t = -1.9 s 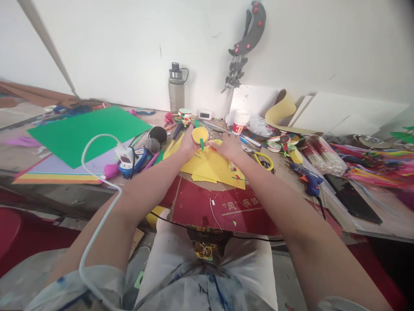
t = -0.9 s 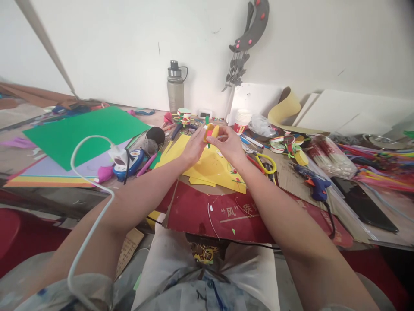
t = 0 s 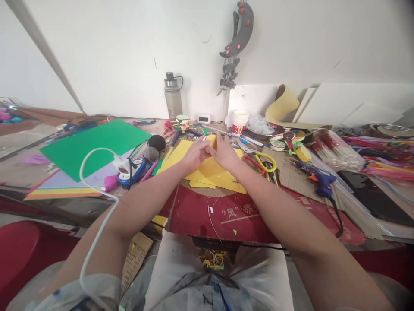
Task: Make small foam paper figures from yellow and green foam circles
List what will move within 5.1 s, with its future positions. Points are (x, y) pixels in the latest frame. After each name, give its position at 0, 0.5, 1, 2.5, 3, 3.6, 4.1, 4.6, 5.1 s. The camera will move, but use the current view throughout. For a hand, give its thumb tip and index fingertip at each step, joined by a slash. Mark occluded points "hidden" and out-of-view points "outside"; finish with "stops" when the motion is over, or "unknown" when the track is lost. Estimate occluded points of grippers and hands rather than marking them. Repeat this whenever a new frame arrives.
round yellow foam figure with green tabs: (208, 140) (203, 140) (202, 138) (203, 137) (201, 133) (203, 135) stops
yellow foam disc with red rim: (211, 140) (205, 140) (203, 138) (205, 138) (203, 135) (205, 137) stops
left hand: (210, 139)/(211, 136) (203, 137)/(204, 133) (206, 140)/(204, 133) (206, 133)/(208, 130) (210, 140)/(206, 127) (213, 141)/(210, 132) (206, 131)/(209, 126) (204, 130)/(207, 124) (210, 137)/(209, 130)
right hand: (204, 147)/(214, 132) (210, 146)/(206, 131) (209, 147)/(205, 130) (206, 146)/(206, 127) (209, 139)/(209, 129) (214, 135)/(214, 134) (206, 145)/(206, 125) stops

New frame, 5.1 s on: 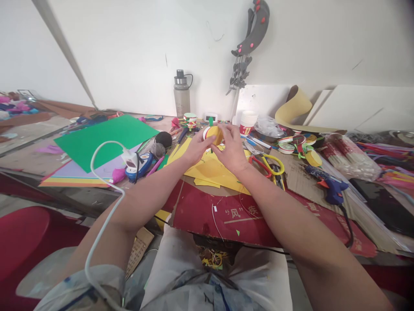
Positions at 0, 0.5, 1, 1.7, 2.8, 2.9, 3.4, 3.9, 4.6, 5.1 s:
round yellow foam figure with green tabs: (210, 134) (207, 134) (209, 135) (213, 137) (209, 139) (210, 141) (211, 144) (222, 145) (225, 150) (224, 149)
yellow foam disc with red rim: (215, 136) (207, 133) (210, 134) (213, 138) (210, 139) (210, 140) (211, 143) (223, 149) (226, 154) (226, 153)
red and clear pen: hidden hidden hidden hidden (233, 156) (233, 156) (237, 152) (258, 145) (248, 151) (247, 150)
left hand: (217, 135)/(216, 128) (207, 132)/(210, 130) (212, 133)/(213, 131) (217, 135)/(214, 130) (211, 128)/(210, 130) (213, 130)/(211, 132) (217, 133)/(214, 135) (232, 139)/(229, 138) (236, 146)/(233, 142) (235, 144)/(233, 142)
right hand: (212, 143)/(214, 123) (217, 138)/(215, 127) (219, 136)/(215, 133) (217, 138)/(220, 136) (243, 124)/(241, 126) (242, 141)/(237, 143) (238, 153)/(236, 156) (243, 135)/(239, 133) (233, 142)/(233, 141) (232, 143)/(232, 142)

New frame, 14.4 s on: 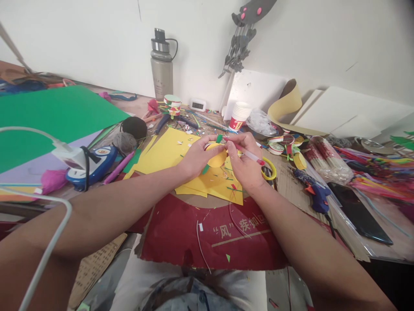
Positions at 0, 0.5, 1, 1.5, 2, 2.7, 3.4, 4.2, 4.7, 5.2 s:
round yellow foam figure with green tabs: (216, 151) (216, 152) (216, 152) (216, 152) (216, 152) (216, 151) (216, 151) (209, 149) stops
yellow foam disc with red rim: (217, 156) (217, 157) (217, 157) (218, 157) (218, 157) (217, 156) (217, 156) (211, 149) stops
red and clear pen: (248, 154) (245, 154) (245, 154) (247, 154) (247, 154) (248, 154) (247, 154) (240, 150) (222, 160) (222, 160)
left hand: (231, 146)/(225, 141) (232, 148)/(226, 144) (231, 148)/(227, 144) (232, 148)/(227, 142) (231, 149)/(226, 142) (230, 148)/(225, 142) (229, 148)/(225, 142) (218, 138)/(212, 137) (214, 133)/(208, 132) (216, 136)/(212, 132)
right hand: (228, 142)/(228, 143) (226, 144)/(225, 144) (226, 144)/(225, 145) (227, 143)/(227, 144) (228, 142)/(228, 144) (228, 142)/(228, 143) (228, 143)/(229, 144) (231, 144)/(226, 139) (221, 160)/(219, 155) (211, 148)/(211, 133)

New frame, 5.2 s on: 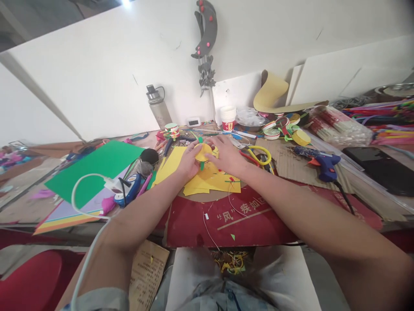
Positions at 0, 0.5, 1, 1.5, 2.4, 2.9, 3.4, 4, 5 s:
narrow yellow foam strip: (159, 179) (159, 179) (159, 179) (159, 179) (159, 179) (159, 179) (161, 183) (157, 178) (197, 140)
left hand: (205, 143)/(203, 141) (202, 142)/(205, 142) (204, 152)/(201, 141) (201, 147)/(199, 143) (252, 221)/(257, 231) (267, 271)/(276, 286) (271, 259)/(287, 270) (259, 256)/(263, 282) (201, 138)/(203, 141)
right hand: (206, 154)/(203, 142) (204, 160)/(203, 146) (206, 156)/(205, 139) (221, 144)/(219, 139) (217, 151)/(215, 148) (160, 193)/(163, 196) (149, 201)/(157, 201) (145, 169)/(153, 170) (204, 162)/(206, 163)

